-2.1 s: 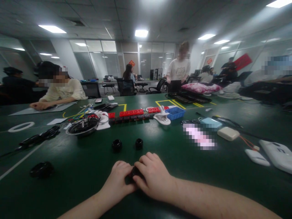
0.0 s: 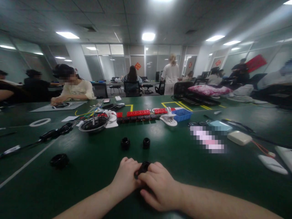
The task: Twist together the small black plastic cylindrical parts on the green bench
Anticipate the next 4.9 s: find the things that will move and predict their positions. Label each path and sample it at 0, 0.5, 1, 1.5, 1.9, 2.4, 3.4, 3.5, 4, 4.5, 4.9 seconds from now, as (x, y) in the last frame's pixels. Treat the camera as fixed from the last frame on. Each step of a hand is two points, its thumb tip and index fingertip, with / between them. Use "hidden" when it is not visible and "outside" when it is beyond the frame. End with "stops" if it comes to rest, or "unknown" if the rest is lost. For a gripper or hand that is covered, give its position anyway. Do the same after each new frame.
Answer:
right hand: (144, 192)/(140, 184) (148, 181)/(143, 170) (143, 178)/(144, 158) (141, 180)/(143, 157) (140, 185)/(142, 159) (139, 185)/(142, 160) (143, 175)/(143, 166) (143, 175)/(143, 165) (140, 181)/(142, 162) (137, 195)/(139, 169) (136, 200)/(141, 176)

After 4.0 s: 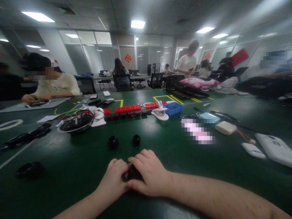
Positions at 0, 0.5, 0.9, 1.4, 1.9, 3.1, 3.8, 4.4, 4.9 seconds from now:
left hand: (132, 177)/(126, 179) (133, 179)/(129, 178) (133, 178)/(130, 179) (131, 175)/(130, 177) (130, 175)/(127, 176) (136, 183)/(125, 183) (134, 182)/(126, 181) stops
right hand: (127, 185)/(129, 163) (122, 203)/(126, 171) (121, 208)/(128, 178) (121, 218)/(128, 187) (126, 200)/(133, 183) (127, 185)/(131, 165) (127, 182)/(130, 167) (131, 175)/(129, 165) (132, 175)/(126, 168)

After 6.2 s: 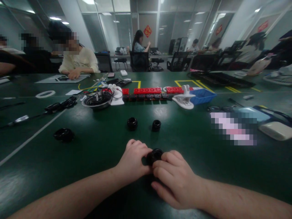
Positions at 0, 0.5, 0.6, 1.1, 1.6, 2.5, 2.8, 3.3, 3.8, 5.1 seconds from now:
right hand: (156, 182)/(157, 180) (158, 169)/(161, 170) (158, 167)/(161, 167) (158, 162)/(162, 160) (155, 163)/(158, 155) (160, 164)/(151, 154) (158, 162)/(152, 150) (159, 161)/(153, 153) (149, 184)/(152, 171) (156, 161)/(155, 148)

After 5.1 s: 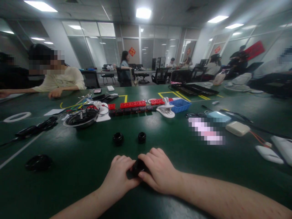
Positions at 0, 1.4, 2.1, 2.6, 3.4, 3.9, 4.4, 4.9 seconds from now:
black plastic threaded cylindrical connector: (136, 168) (138, 171) (139, 171) (140, 172) (136, 177) (136, 165) (135, 164) (133, 167)
left hand: (139, 176)/(133, 175) (140, 179)/(135, 176) (138, 180)/(137, 177) (138, 177)/(136, 176) (138, 178)/(135, 176) (131, 169)/(135, 167) (132, 170)/(132, 168) (137, 172)/(134, 168)
right hand: (139, 174)/(139, 161) (136, 181)/(136, 167) (142, 179)/(136, 164) (141, 179)/(137, 165) (132, 185)/(134, 173) (133, 193)/(130, 184) (137, 183)/(135, 178) (138, 176)/(136, 164)

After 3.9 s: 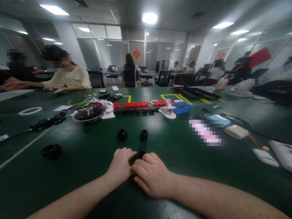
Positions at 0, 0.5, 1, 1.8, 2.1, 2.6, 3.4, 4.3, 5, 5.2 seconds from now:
black plastic threaded cylindrical connector: (138, 158) (138, 157) (136, 159) (137, 162) (138, 162) (138, 163) (138, 164) (138, 164) (137, 164) (138, 161)
left hand: (133, 161)/(137, 161) (134, 163)/(135, 161) (139, 164)/(136, 161) (140, 167)/(136, 166) (139, 167)/(135, 166) (139, 169)/(135, 167) (139, 170)/(135, 166) (140, 170)/(137, 166) (138, 169)/(138, 164) (137, 164)/(138, 164)
right hand: (135, 179)/(133, 173) (139, 171)/(137, 167) (141, 166)/(139, 156) (138, 167)/(139, 153) (137, 168)/(138, 153) (136, 170)/(137, 154) (135, 175)/(136, 158) (139, 172)/(136, 160) (138, 171)/(135, 159) (135, 182)/(134, 169)

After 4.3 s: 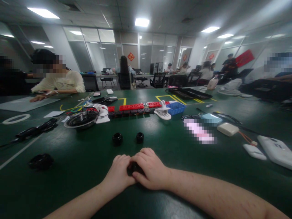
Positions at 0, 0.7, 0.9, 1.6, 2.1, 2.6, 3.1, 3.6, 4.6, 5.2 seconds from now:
black plastic threaded cylindrical connector: (134, 168) (133, 169) (133, 165) (134, 162) (133, 163) (133, 164) (134, 165) (134, 167) stops
left hand: (136, 174)/(133, 170) (135, 173)/(134, 168) (133, 168)/(134, 168) (132, 168)/(131, 167) (134, 169)/(131, 166) (135, 170)/(131, 167) stops
right hand: (134, 177)/(131, 164) (133, 175)/(131, 163) (131, 187)/(129, 173) (133, 185)/(132, 175) (136, 175)/(134, 166) (137, 169)/(136, 160) (136, 168)/(134, 157) (133, 178)/(133, 160) (136, 169)/(131, 162) (136, 170)/(132, 162)

